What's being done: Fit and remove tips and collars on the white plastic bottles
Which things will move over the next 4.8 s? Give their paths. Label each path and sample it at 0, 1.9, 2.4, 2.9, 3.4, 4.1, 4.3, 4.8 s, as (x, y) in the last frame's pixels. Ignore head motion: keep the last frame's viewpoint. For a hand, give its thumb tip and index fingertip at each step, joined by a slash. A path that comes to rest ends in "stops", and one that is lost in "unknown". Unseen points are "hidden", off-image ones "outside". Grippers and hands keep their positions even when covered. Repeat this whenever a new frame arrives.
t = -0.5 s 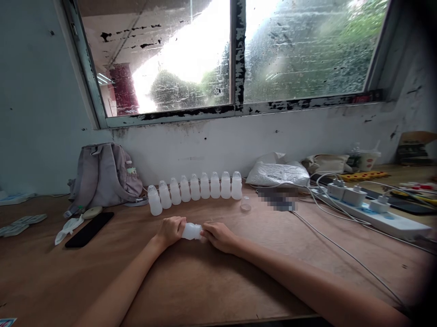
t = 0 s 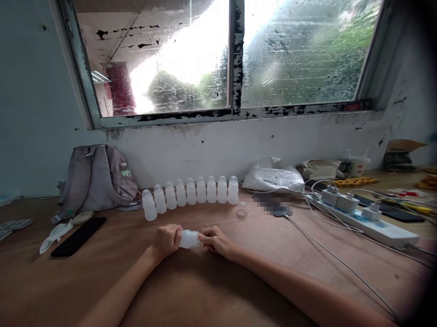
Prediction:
white plastic bottle: (187, 239) (193, 223) (193, 224) (188, 220) (191, 224) stops
clear dome cap: (242, 210) (242, 210) (242, 210) (242, 210) (237, 208) (212, 219) stops
right hand: (199, 235)/(205, 247) (210, 218)/(209, 220) (210, 223)/(210, 225) (223, 209)/(217, 205) (237, 202)/(240, 201) (215, 209)/(211, 211) (213, 214)/(212, 210) (215, 208)/(214, 221)

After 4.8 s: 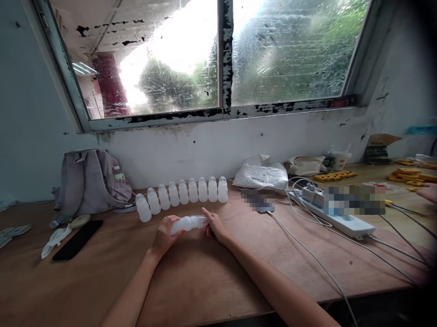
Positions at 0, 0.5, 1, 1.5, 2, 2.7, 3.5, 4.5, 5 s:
white plastic bottle: (182, 224) (184, 228) (184, 227) (186, 228) (191, 235) (193, 244) (172, 215) (134, 212) (133, 216)
clear dome cap: (201, 222) (201, 223) (200, 218) (199, 220) (211, 232) (210, 239) (181, 205) (130, 197) (129, 207)
left hand: (182, 230)/(181, 219) (185, 234)/(183, 223) (186, 233)/(183, 215) (187, 234)/(186, 219) (192, 244)/(194, 225) (195, 252)/(197, 230) (168, 222)/(169, 212) (140, 215)/(129, 211) (139, 220)/(129, 219)
right hand: (204, 209)/(203, 221) (206, 209)/(205, 222) (199, 215)/(199, 219) (201, 211)/(201, 221) (211, 204)/(198, 219) (203, 211)/(195, 225) (208, 208)/(202, 214) (206, 209)/(203, 215) (204, 212)/(202, 216)

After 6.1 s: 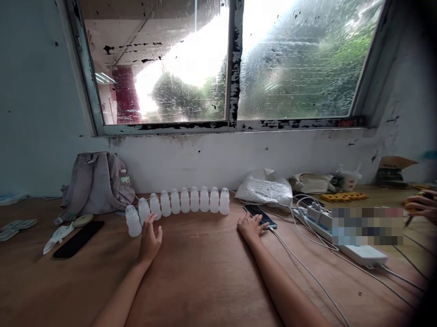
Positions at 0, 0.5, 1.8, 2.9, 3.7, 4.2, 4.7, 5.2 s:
white plastic bottle: (225, 203) (225, 203) (204, 218) (204, 225) (206, 219) (198, 230) (203, 231) (205, 217)
clear dome cap: (225, 192) (225, 192) (189, 215) (186, 225) (171, 224) (163, 223) stops
white screw collar: hidden hidden hidden (194, 227) (196, 220) (193, 228) (189, 239) (189, 226)
left hand: (160, 226)/(158, 215) (160, 227)/(160, 217) (189, 229)/(198, 221) (191, 219)/(193, 231) (173, 225)/(169, 211) (189, 239)/(189, 234) (196, 242)/(200, 234) (191, 225)/(189, 228)
right hand: (243, 218)/(249, 213) (240, 220)/(242, 212) (209, 222)/(208, 213) (208, 214)/(211, 223) (210, 211)/(210, 218) (200, 225)/(201, 224) (206, 225)/(202, 221) (209, 205)/(210, 213)

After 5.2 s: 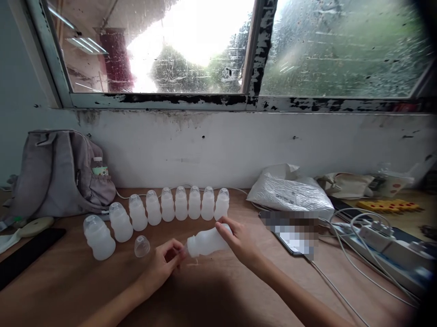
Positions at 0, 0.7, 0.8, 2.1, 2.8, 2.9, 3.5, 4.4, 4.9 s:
white plastic bottle: (209, 242) (208, 250) (207, 248) (235, 208) (240, 215) stops
white screw collar: (183, 253) hidden hidden (181, 235) (183, 236) (183, 236) (193, 252) (198, 263) (226, 247)
clear silicone nipple tip: hidden hidden hidden (176, 240) (178, 242) (179, 243) (187, 257) (188, 268) (187, 259)
left hand: (186, 254)/(183, 256) (186, 265)/(185, 275) (184, 256)/(180, 277) (176, 237)/(171, 252) (178, 240)/(182, 254) (180, 242)/(183, 254) (188, 259)/(190, 268) (189, 267)/(187, 275) (189, 267)/(189, 255)
right hand: (217, 224)/(219, 235) (213, 226)/(220, 241) (214, 226)/(220, 240) (231, 208)/(227, 205) (235, 218)/(243, 205) (234, 214)/(246, 201) (200, 262)/(191, 244) (202, 277)/(195, 260) (233, 254)/(227, 241)

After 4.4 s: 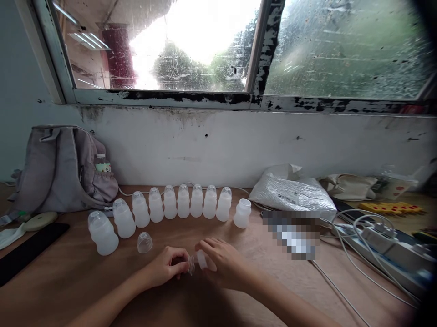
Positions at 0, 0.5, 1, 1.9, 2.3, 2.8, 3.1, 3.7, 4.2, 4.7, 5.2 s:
white plastic bottle: (223, 207) (223, 207) (223, 207) (223, 207) (223, 207) (223, 207) (223, 207) (223, 207) (223, 207) (223, 211) (218, 247)
clear dome cap: (145, 243) (145, 243) (145, 243) (145, 243) (145, 243) (138, 235) (140, 235) (137, 241) stops
clear dome cap: (226, 193) (226, 193) (226, 193) (226, 193) (226, 193) (226, 193) (226, 193) (226, 193) (226, 193) (225, 197) (206, 247)
white screw collar: (201, 260) (229, 245) (235, 244) hidden hidden (234, 243) (234, 243) (235, 241) (237, 246) stops
clear silicone nipple tip: (190, 264) (190, 256) (182, 241) (182, 240) (181, 239) (180, 239) (180, 239) (180, 237) (186, 240) (186, 245) (187, 243)
left hand: (192, 264)/(190, 272) (192, 264)/(192, 252) (183, 247)/(182, 239) (180, 245)/(178, 242) (181, 247)/(184, 243) (149, 237)/(149, 226) (143, 237)/(140, 226) (178, 241)/(175, 234) (187, 240)/(186, 238) (184, 238)/(184, 230) (216, 268)/(211, 253)
right hand: (205, 274)/(198, 257) (235, 252)/(229, 239) (242, 251)/(236, 239) (227, 240)/(229, 237) (227, 242)/(228, 233) (234, 247)/(230, 232) (236, 248)/(231, 232) (236, 248)/(231, 232) (238, 236)/(233, 219) (223, 203)/(221, 193) (222, 268)/(219, 237)

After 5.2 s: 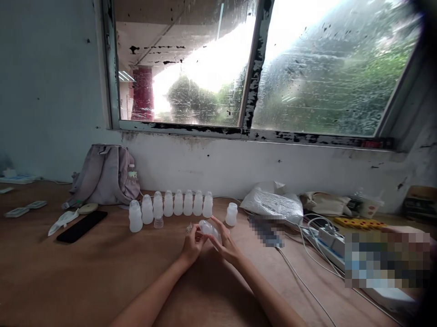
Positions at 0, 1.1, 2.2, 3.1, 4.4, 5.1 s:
white plastic bottle: (211, 232) (201, 256) (204, 234) (208, 235) (205, 255) (208, 234)
clear dome cap: (203, 226) (190, 233) (192, 222) (171, 219) (167, 222) (167, 222)
right hand: (211, 236)/(211, 219) (199, 245)/(199, 248) (204, 240)/(206, 226) (207, 242)/(208, 229) (202, 245)/(200, 251) (207, 243)/(208, 227)

